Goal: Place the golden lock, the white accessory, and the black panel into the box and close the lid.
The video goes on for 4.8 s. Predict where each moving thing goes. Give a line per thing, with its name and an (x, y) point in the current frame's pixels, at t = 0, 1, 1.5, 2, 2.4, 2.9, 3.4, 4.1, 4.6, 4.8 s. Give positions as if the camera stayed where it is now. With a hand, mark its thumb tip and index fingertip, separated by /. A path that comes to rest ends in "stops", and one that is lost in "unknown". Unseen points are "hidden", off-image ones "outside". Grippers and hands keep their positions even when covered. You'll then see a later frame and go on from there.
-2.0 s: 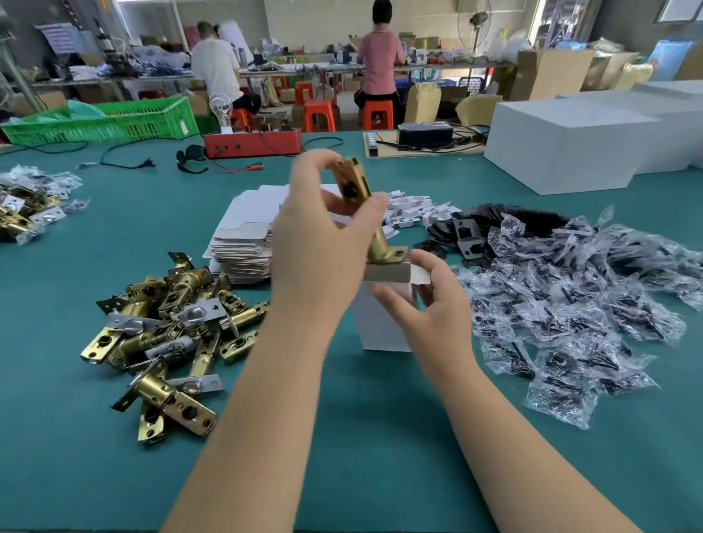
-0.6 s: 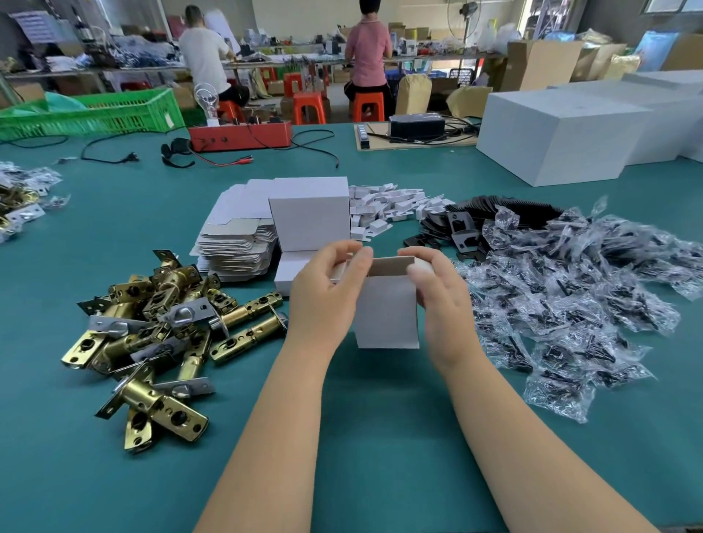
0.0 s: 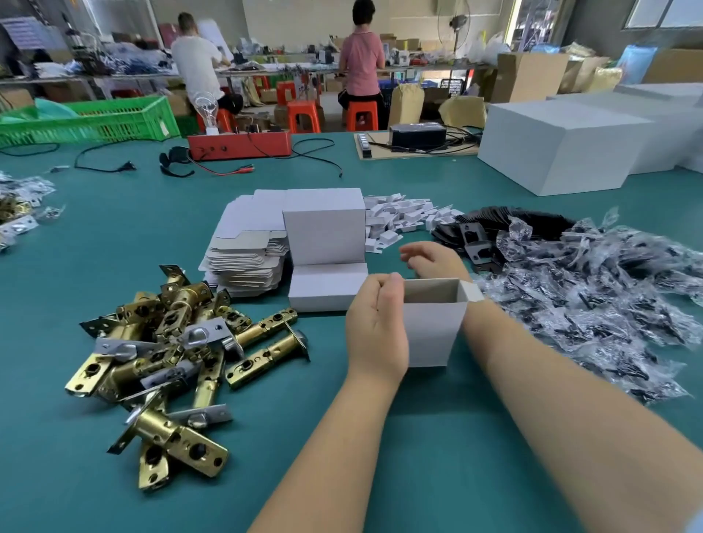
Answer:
small white plastic accessory: hidden (399, 237) (448, 259) hidden hidden hidden hidden hidden hidden hidden
black strike plate: hidden hidden hidden hidden hidden hidden hidden (433, 258) (466, 264) (452, 259)
left hand: (398, 274)/(411, 296) (392, 272)/(404, 296) (386, 269)/(397, 292) (390, 270)/(404, 283) (387, 270)/(396, 293) (391, 268)/(404, 285) (390, 268)/(402, 289) (391, 270)/(407, 283) stops
right hand: (414, 260)/(398, 250) (398, 246)/(401, 235) (453, 256)/(435, 237) (452, 283)/(427, 280) (469, 285)/(460, 276) (435, 278)/(440, 266) (437, 272)/(445, 267) (444, 272)/(436, 248) (468, 258)/(451, 265) (464, 258)/(462, 265)

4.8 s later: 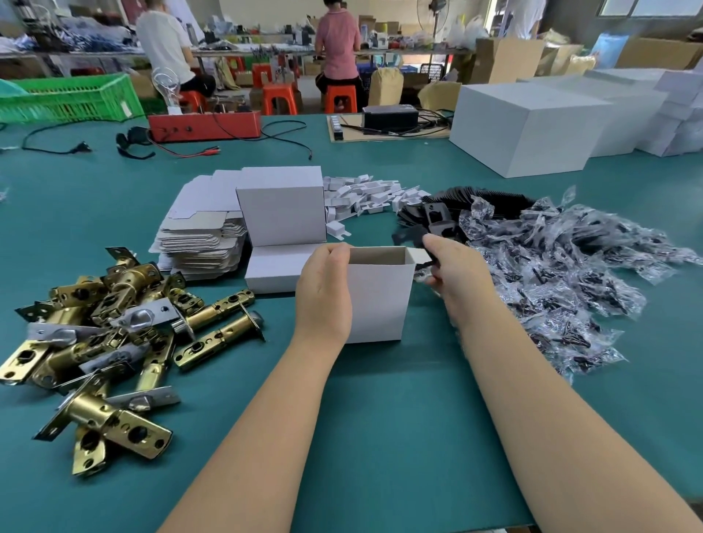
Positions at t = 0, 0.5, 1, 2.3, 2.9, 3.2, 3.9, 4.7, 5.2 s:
golden door latch: hidden hidden hidden (353, 259) (352, 261) (354, 262) (353, 264) (371, 274) hidden
small white cardboard box: (377, 297) (377, 296) (375, 298) (373, 296) (375, 296) (375, 297) (373, 296) (369, 285) (366, 287)
black strike plate: (412, 237) (416, 228) (375, 245) hidden hidden hidden hidden hidden hidden
clear bag of screws: hidden hidden hidden (427, 271) (437, 215) (401, 231) hidden hidden hidden
left hand: (341, 245)/(361, 259) (341, 246)/(353, 262) (320, 235)/(370, 249) (332, 235)/(358, 261) (328, 239)/(360, 257) (330, 243)/(359, 265) (332, 251)/(341, 219) (341, 290)/(341, 208) (340, 253)/(360, 220)
right hand: (424, 236)/(421, 243) (423, 210)/(423, 204) (378, 227)/(379, 215) (427, 280)/(425, 263) (432, 216)/(429, 207) (408, 209)/(390, 234) (429, 231)/(411, 219) (390, 233)/(374, 227) (382, 227)/(366, 214)

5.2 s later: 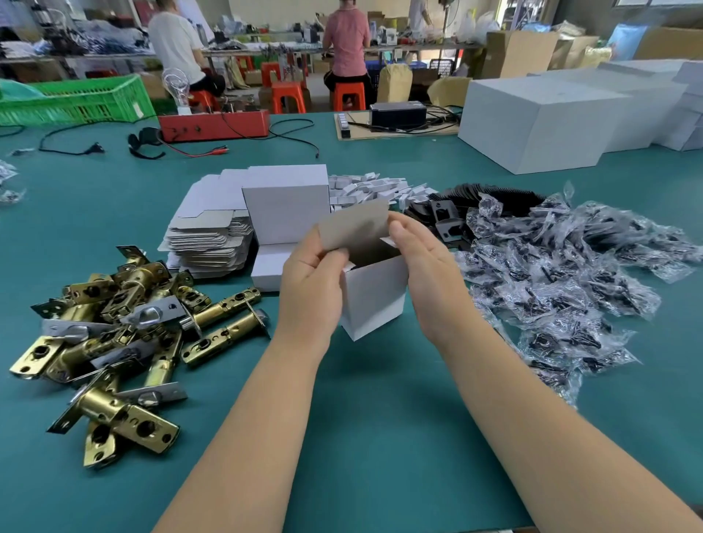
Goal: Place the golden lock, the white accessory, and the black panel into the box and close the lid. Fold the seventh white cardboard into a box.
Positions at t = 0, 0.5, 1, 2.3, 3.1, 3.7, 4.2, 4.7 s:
small white cardboard box: (371, 286) (380, 279) (375, 282) (372, 284) (304, 249) (299, 250) (293, 250) (291, 251)
left hand: (346, 252)/(365, 219) (386, 267)/(400, 235) (359, 241)/(380, 226) (349, 245)/(372, 243) (286, 247)/(265, 238) (270, 263)/(249, 228) (267, 265)/(245, 235) (252, 252)/(227, 228)
right hand: (387, 225)/(371, 213) (398, 245)/(373, 224) (401, 234)/(382, 222) (390, 258)/(383, 250) (336, 282)/(337, 246) (319, 280)/(310, 242) (308, 284)/(323, 242) (343, 276)/(342, 260)

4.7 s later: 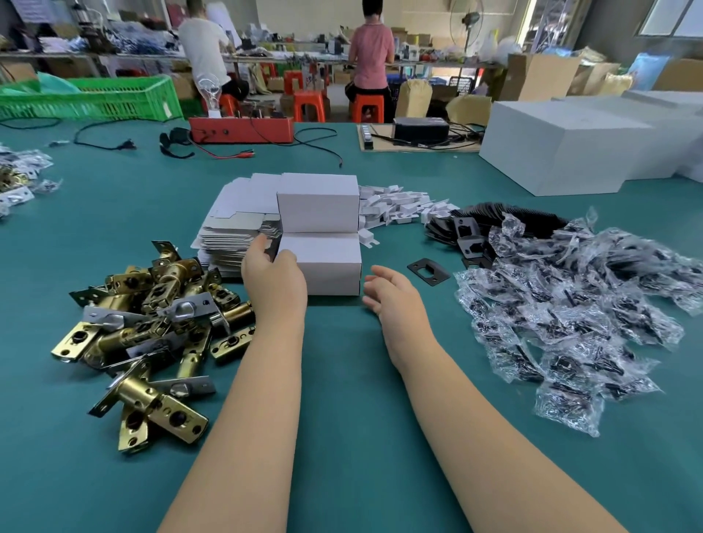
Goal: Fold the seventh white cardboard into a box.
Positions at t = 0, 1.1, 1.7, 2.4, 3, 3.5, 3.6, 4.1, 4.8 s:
white cardboard box blank: (244, 201) (248, 200) (243, 178) (421, 242) (415, 264) (401, 258) (403, 259) (400, 246) (421, 280)
left hand: (281, 255)/(257, 230) (214, 215)/(194, 209) (215, 183)/(211, 179) (394, 286)/(387, 280) (403, 291)/(395, 279) (388, 311)/(388, 287) (385, 312)/(388, 288) (407, 304)/(390, 270) (370, 300)/(389, 259)
right hand: (367, 285)/(366, 269) (357, 287)/(351, 277) (356, 287)/(350, 278) (471, 250)/(444, 249) (425, 283)/(413, 273) (441, 263)/(402, 275) (442, 258)/(403, 280) (413, 270)/(381, 267) (418, 280)/(415, 274)

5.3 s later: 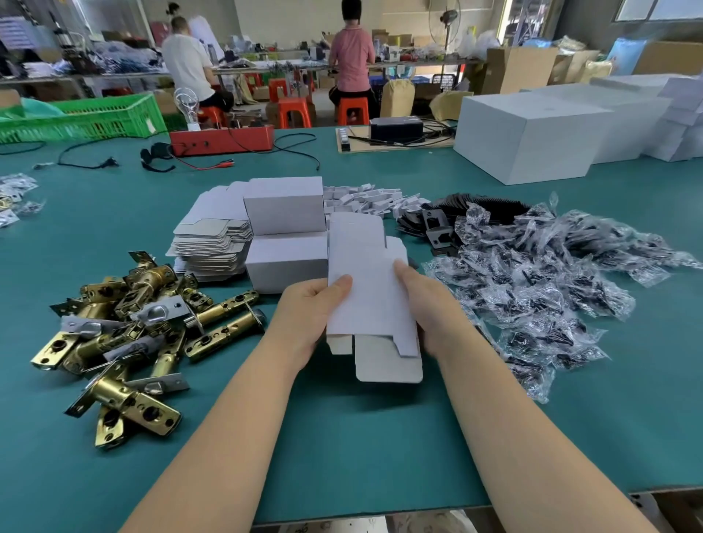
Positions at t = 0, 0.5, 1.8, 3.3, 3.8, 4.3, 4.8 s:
white cardboard box blank: (370, 295) (361, 312) (360, 303) (358, 342) (378, 352) (379, 313) (371, 264)
left hand: (349, 281)/(359, 295) (329, 265)/(342, 285) (336, 260)/(346, 243) (332, 260)/(337, 284) (341, 296)/(355, 270) (335, 281)/(345, 265) (321, 257)/(322, 228)
right hand: (392, 268)/(383, 287) (386, 265)/(394, 294) (376, 279)/(359, 240) (363, 280)/(356, 281) (362, 280)/(359, 293) (383, 273)/(372, 285) (384, 265)/(386, 259)

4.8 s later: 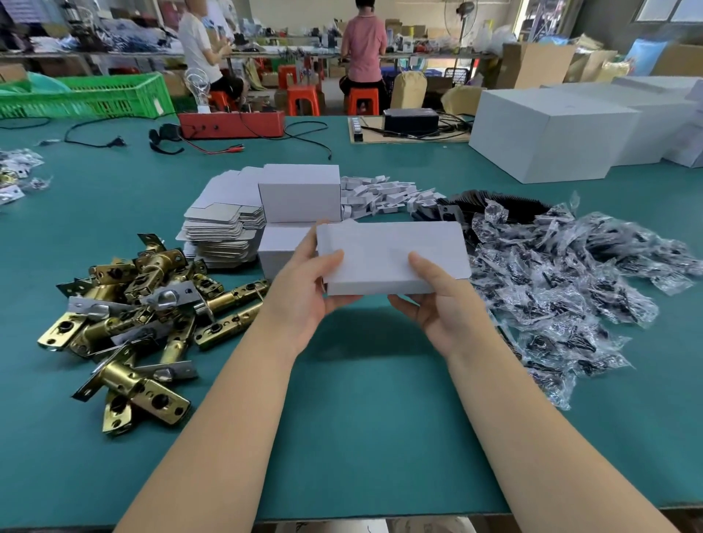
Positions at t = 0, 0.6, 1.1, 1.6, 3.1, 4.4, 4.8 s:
white cardboard box blank: (389, 257) (388, 257) (389, 254) (389, 256) (363, 269) (380, 275) (376, 275)
left hand: (337, 248)/(339, 218) (317, 228)/(325, 214) (318, 224)/(332, 207) (332, 251)/(345, 208) (321, 260)/(329, 280) (343, 243)/(367, 240) (335, 244)/(361, 233)
right hand: (403, 259)/(404, 254) (406, 263)/(394, 255) (404, 262)/(396, 252) (412, 260)/(403, 260) (408, 254)/(425, 241) (422, 249)/(382, 256) (416, 243)/(404, 217)

